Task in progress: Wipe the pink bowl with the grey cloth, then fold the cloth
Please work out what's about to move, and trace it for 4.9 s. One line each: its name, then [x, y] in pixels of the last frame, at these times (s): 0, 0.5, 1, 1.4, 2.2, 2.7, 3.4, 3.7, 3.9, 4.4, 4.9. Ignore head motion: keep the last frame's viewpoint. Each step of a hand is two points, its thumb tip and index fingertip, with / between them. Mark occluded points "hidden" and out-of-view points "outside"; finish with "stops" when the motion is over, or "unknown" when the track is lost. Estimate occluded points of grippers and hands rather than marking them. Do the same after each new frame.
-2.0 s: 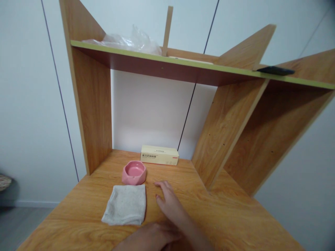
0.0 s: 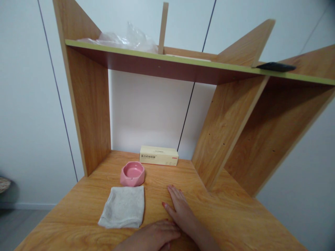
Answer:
pink faceted bowl: [132, 174] [132, 174] [132, 174] [132, 174] [132, 174] [132, 174] [132, 174] [134, 175] [134, 175] [138, 177] [142, 178]
grey cloth: [124, 206] [124, 206] [124, 206] [124, 206] [124, 206] [124, 206] [124, 207] [164, 201] [183, 201] [203, 185] [189, 180]
right hand: [166, 204]/[168, 189] [166, 204]/[168, 189] [166, 205]/[168, 189] [166, 204]/[167, 189] [165, 204]/[166, 189] [166, 203]/[167, 189] [131, 223]/[128, 213] [179, 203]/[171, 207] [199, 208]/[191, 205] [212, 167]/[210, 170] [191, 169]/[189, 173]

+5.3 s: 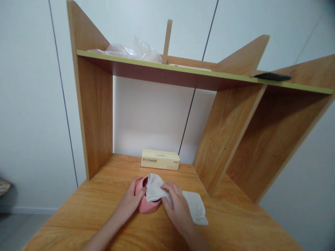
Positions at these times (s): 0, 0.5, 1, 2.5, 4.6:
pink faceted bowl: [147, 197] [156, 199] [156, 196] [160, 198] [162, 195]
grey cloth: [184, 202] [188, 205] [189, 205] [194, 213] hidden
left hand: [143, 188]/[143, 180] [159, 204]/[155, 181] [160, 208]/[151, 182] [165, 215]/[154, 187] [160, 217]/[150, 182]
right hand: [166, 196]/[162, 190] [166, 200]/[167, 185] [169, 195]/[174, 181] [174, 194]/[179, 180] unknown

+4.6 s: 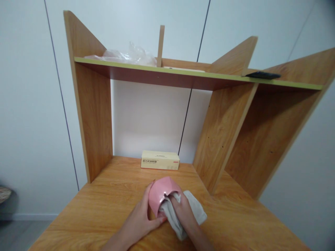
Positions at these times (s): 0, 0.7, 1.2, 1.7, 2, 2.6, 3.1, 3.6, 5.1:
pink faceted bowl: [162, 195] [160, 199] [164, 202] [159, 196] [159, 200] [160, 200] [157, 191] [159, 198] [160, 199]
grey cloth: hidden [191, 204] [190, 199] [191, 200] [192, 200] [191, 200] [171, 210] [190, 205] [174, 213]
left hand: [161, 216]/[151, 182] [164, 218]/[154, 185] [164, 221]/[158, 185] [162, 211]/[155, 186] [161, 211]/[153, 191] [163, 211]/[152, 186] [162, 206]/[154, 193] [161, 212]/[154, 192] [162, 213]/[155, 193]

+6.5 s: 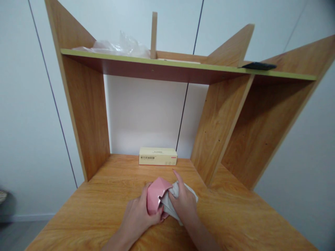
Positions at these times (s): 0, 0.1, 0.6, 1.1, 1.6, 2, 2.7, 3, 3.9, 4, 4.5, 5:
pink faceted bowl: [158, 196] [158, 196] [158, 191] [156, 196] [160, 188] [156, 192] [160, 187] [157, 189] [159, 188] [157, 190] [159, 197] [158, 196]
grey cloth: [171, 205] [171, 205] [172, 208] [169, 205] [171, 208] [169, 206] [170, 207] [169, 212] stops
left hand: [160, 208]/[151, 186] [161, 209]/[152, 186] [159, 203]/[145, 175] [159, 209]/[152, 185] [160, 204]/[147, 177] [157, 202]/[149, 184] [155, 198]/[146, 176] [158, 203]/[149, 180] [160, 206]/[149, 179] [159, 205]/[150, 181] [161, 211]/[152, 180] [160, 209]/[152, 183]

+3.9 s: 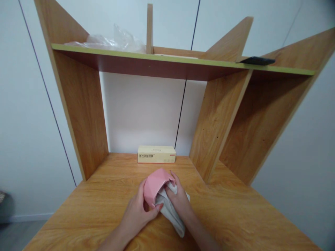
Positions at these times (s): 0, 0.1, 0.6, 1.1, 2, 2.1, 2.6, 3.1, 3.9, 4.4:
pink faceted bowl: [158, 186] [156, 187] [157, 194] [157, 193] [157, 191] [157, 194] [157, 189] [158, 194] [156, 190] [155, 194]
left hand: [158, 204]/[148, 177] [157, 203]/[148, 179] [159, 208]/[151, 178] [159, 207]/[150, 181] [157, 207]/[149, 178] [157, 208]/[151, 180] [159, 206]/[148, 174] [157, 210]/[153, 180] [158, 204]/[150, 181] [152, 200]/[150, 182]

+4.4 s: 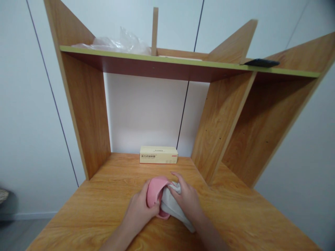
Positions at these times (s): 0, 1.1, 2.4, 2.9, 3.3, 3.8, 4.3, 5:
pink faceted bowl: [158, 195] [149, 185] [186, 182] stops
grey cloth: [172, 205] [158, 227] [162, 233] [176, 228] [183, 232] [183, 234] [167, 233] [153, 234]
left hand: [156, 200]/[153, 182] [143, 180]/[145, 187] [159, 212]/[161, 207] [155, 202]/[154, 201] [152, 200]/[150, 201] [157, 212]/[165, 209] [148, 196]/[154, 194] [140, 188]/[143, 192]
right hand: [171, 187]/[172, 175] [156, 181]/[157, 174] [179, 227]/[174, 222] [202, 224]/[207, 225] [223, 235]/[232, 245] [217, 225]/[223, 223] [184, 205]/[185, 196] [157, 211]/[153, 207]

